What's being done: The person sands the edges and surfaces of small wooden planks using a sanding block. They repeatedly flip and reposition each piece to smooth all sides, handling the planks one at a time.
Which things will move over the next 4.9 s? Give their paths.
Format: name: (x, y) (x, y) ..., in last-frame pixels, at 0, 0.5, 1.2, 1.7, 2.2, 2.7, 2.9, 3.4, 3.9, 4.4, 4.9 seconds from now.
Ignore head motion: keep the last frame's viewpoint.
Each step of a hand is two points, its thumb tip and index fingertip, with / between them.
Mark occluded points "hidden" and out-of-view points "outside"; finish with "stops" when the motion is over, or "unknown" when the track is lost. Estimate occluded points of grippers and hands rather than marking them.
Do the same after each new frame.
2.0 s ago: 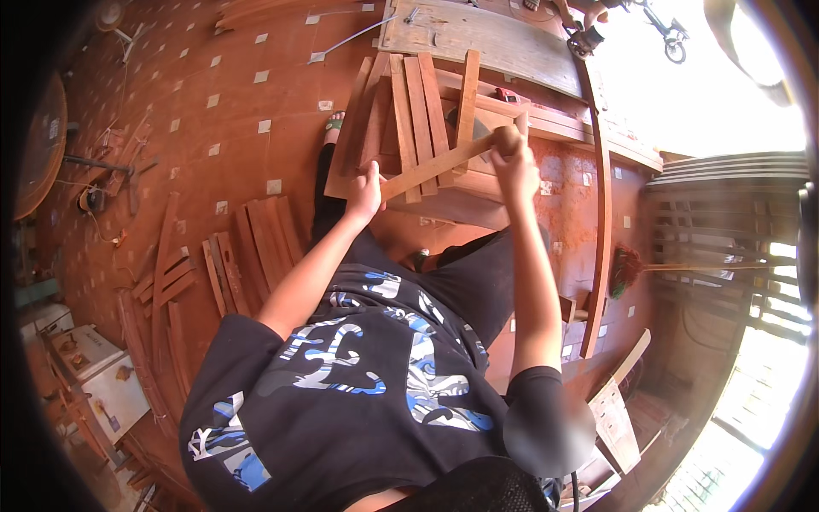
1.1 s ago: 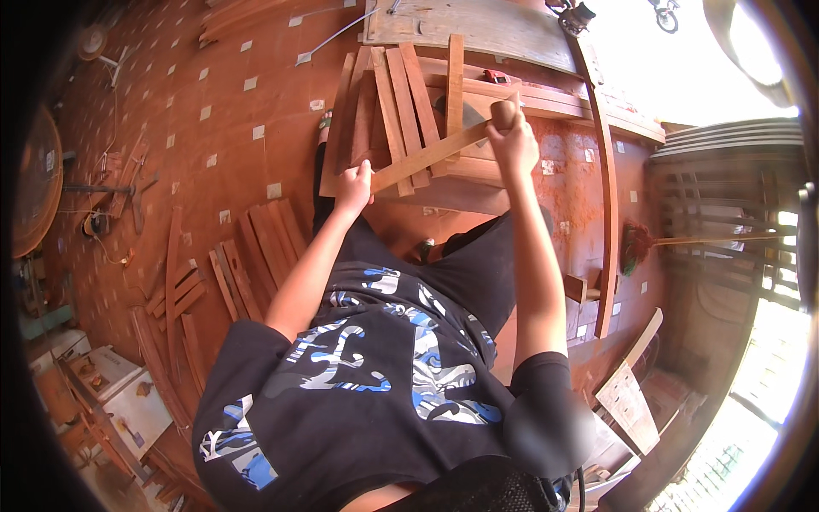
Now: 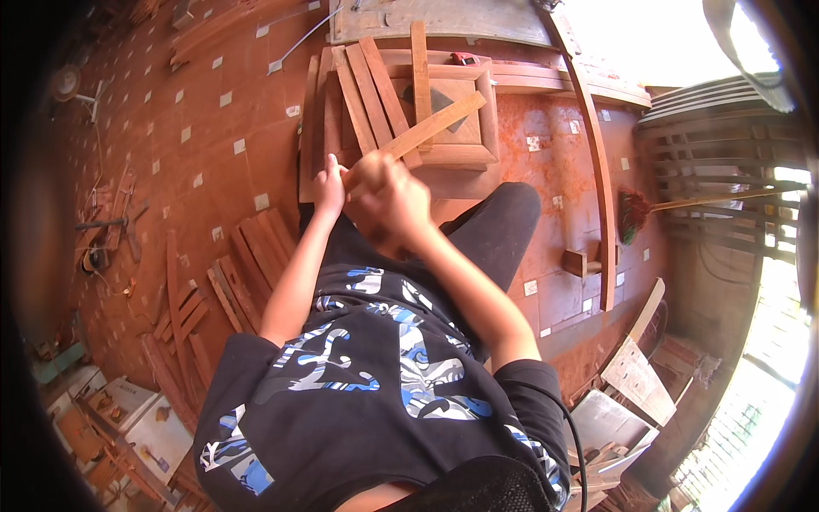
small wooden plank: (417, 134) (409, 142) (408, 150) (403, 156) (405, 143) (404, 143) (402, 143) (404, 127) (399, 143) (424, 135) (414, 141)
sanding block: (369, 172) (456, 101) (457, 104) (455, 109) (451, 110) (416, 128) (402, 134) (365, 170) (410, 116) (395, 167) (444, 124)
left hand: (329, 154)/(350, 178) (335, 157)/(351, 178) (339, 162)/(350, 183) (345, 193)/(352, 208) (412, 247)/(401, 263) (356, 194)/(364, 196) (339, 185)/(346, 183) (340, 183)/(352, 189) (343, 159)/(349, 182) (352, 151)/(356, 173) (355, 147)/(355, 168)
right hand: (361, 192)/(385, 161) (443, 117)/(470, 103) (446, 106)/(469, 98) (444, 111)/(465, 106) (442, 113)/(469, 104) (408, 142)/(428, 117) (402, 149)/(416, 124) (361, 192)/(370, 155) (402, 127)/(422, 97) (381, 178)/(405, 145) (428, 129)/(457, 112)

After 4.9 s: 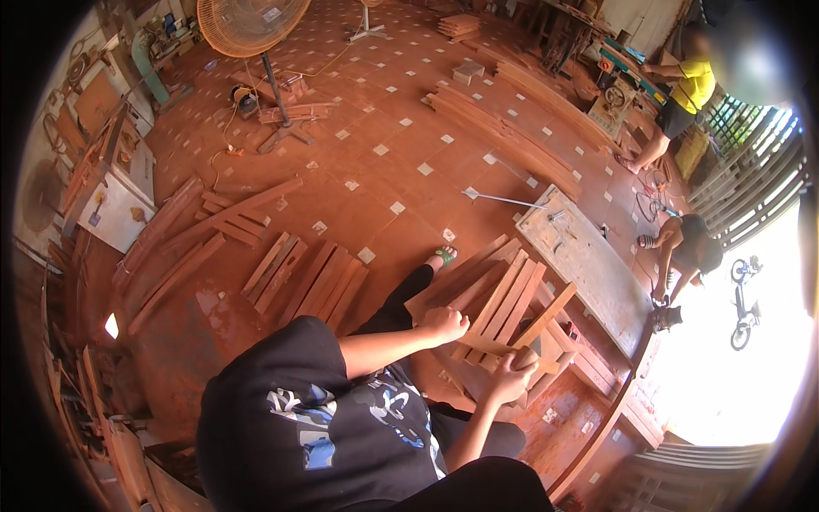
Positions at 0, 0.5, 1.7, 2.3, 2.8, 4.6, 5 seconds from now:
sanding block: (523, 360) (487, 347) (488, 349) (502, 350) (547, 368) (450, 337) (546, 368)
left hand: (468, 317)/(453, 325) (466, 318)/(458, 328) (463, 317)/(456, 326) (462, 315)/(453, 325) (455, 304)/(452, 321) (446, 302)/(442, 317) (454, 304)/(450, 318)
right hand: (514, 354)/(537, 360) (474, 343)/(503, 344) (472, 345)/(499, 348) (486, 348)/(518, 349) (534, 364)/(556, 373) (438, 339)/(469, 334) (533, 361)/(553, 369)

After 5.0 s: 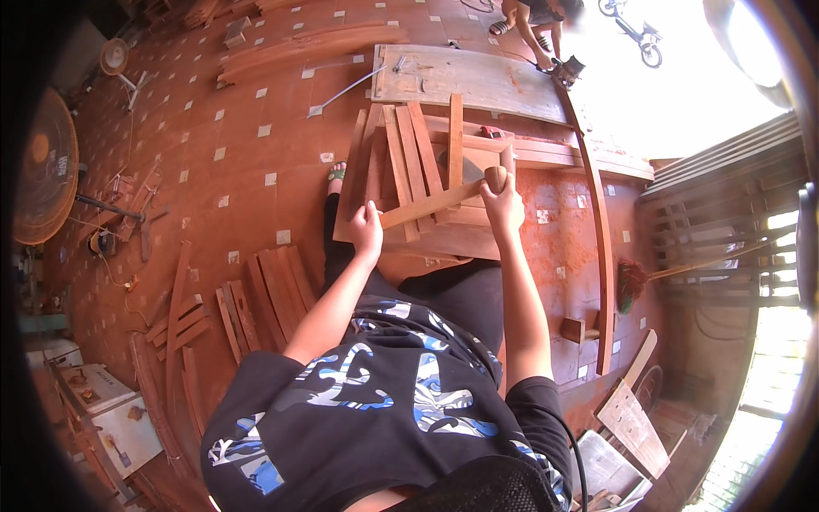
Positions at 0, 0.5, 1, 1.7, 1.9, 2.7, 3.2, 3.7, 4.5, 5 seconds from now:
sanding block: (495, 179) (425, 209) (446, 196) (472, 186) (399, 223) (386, 222) (493, 179) (471, 191) (509, 214) (488, 215)
left hand: (368, 201)/(377, 215) (367, 203)/(378, 217) (366, 201)/(378, 217) (367, 201)/(377, 216) (364, 202)/(375, 216) (355, 207)/(370, 218) (361, 203)/(374, 216) (364, 206)/(372, 212) (388, 223)/(383, 219) (385, 224)/(392, 223)
right hand: (478, 184)/(503, 176) (414, 220)/(437, 194) (432, 207)/(458, 185) (457, 195)/(484, 179) (396, 235)/(419, 204) (379, 238)/(400, 205) (476, 185)/(505, 171) (452, 200)/(480, 181) (496, 210)/(514, 205) (473, 214)/(500, 202)

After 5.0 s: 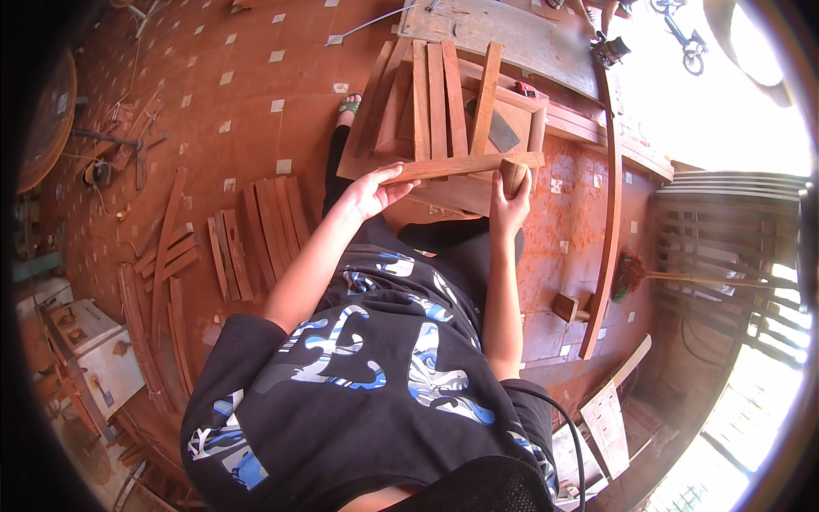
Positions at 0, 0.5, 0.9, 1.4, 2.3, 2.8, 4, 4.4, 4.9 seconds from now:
small wooden plank: (458, 165) (462, 165) (457, 167) (462, 165) (443, 154) (449, 152) (457, 153) (451, 156) (459, 155)
sanding block: (512, 177) (468, 167) (476, 167) (427, 165) (495, 147) (468, 142) (412, 161) (529, 141) (448, 154)
left hand: (398, 166)/(405, 166) (394, 159)/(400, 169) (384, 155)/(389, 177) (383, 156)/(390, 179) (369, 151)/(382, 166) stops
right hand: (496, 172)/(526, 166) (450, 174)/(482, 152) (457, 175)/(490, 156) (416, 178)/(447, 152) (482, 142)/(503, 149) (457, 153)/(481, 134) (412, 174)/(431, 151) (509, 144)/(536, 142) (435, 164)/(459, 146)

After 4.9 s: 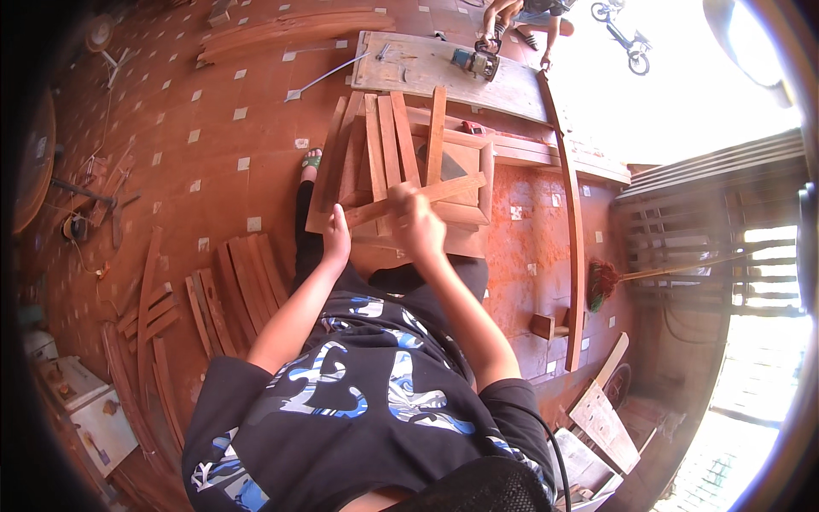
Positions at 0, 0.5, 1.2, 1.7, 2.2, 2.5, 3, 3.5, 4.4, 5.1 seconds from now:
sanding block: (403, 200) (426, 192) (488, 175) (355, 216) (483, 180) (391, 196) (473, 184) (463, 187) (429, 197) (453, 188)
left hand: (334, 204)/(346, 223) (334, 202)/(344, 222) (337, 204)/(345, 226) (328, 206)/(354, 215) (350, 202)/(347, 211) (335, 205)/(342, 213) (336, 203)/(340, 217) (394, 224)/(412, 204) (372, 214)/(366, 189) (375, 217)/(366, 200)
right hand: (393, 211)/(412, 191) (409, 203)/(436, 189) (472, 179)/(495, 180) (350, 232)/(368, 218) (466, 183)/(494, 180) (378, 209)/(398, 199) (453, 190)/(482, 189) (448, 193)/(475, 188) (414, 208)/(439, 193) (439, 195)/(465, 180)

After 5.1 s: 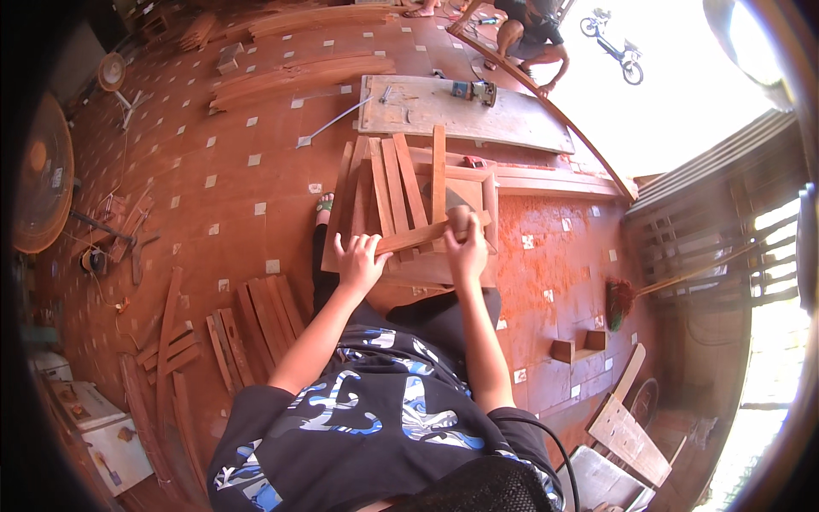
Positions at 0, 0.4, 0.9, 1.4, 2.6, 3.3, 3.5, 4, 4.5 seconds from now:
sanding block: (459, 221) (440, 228) (416, 244) (426, 239) (442, 226) (432, 231) (416, 237) (417, 242) (464, 221)
left hand: (388, 254)/(378, 238) (389, 257)/(376, 242) (388, 259)/(377, 242) (389, 259)/(380, 242) (390, 259)/(382, 241) (391, 259)/(382, 241) (387, 259)/(381, 242) (382, 253)/(372, 236) (369, 247)/(358, 233)
right hand: (447, 229)/(471, 213) (427, 240)/(449, 220) (410, 258)/(428, 235) (418, 251)/(439, 227) (427, 242)/(452, 225) (422, 246)/(446, 226) (410, 251)/(433, 229) (409, 258)/(431, 233) (447, 232)/(467, 222)

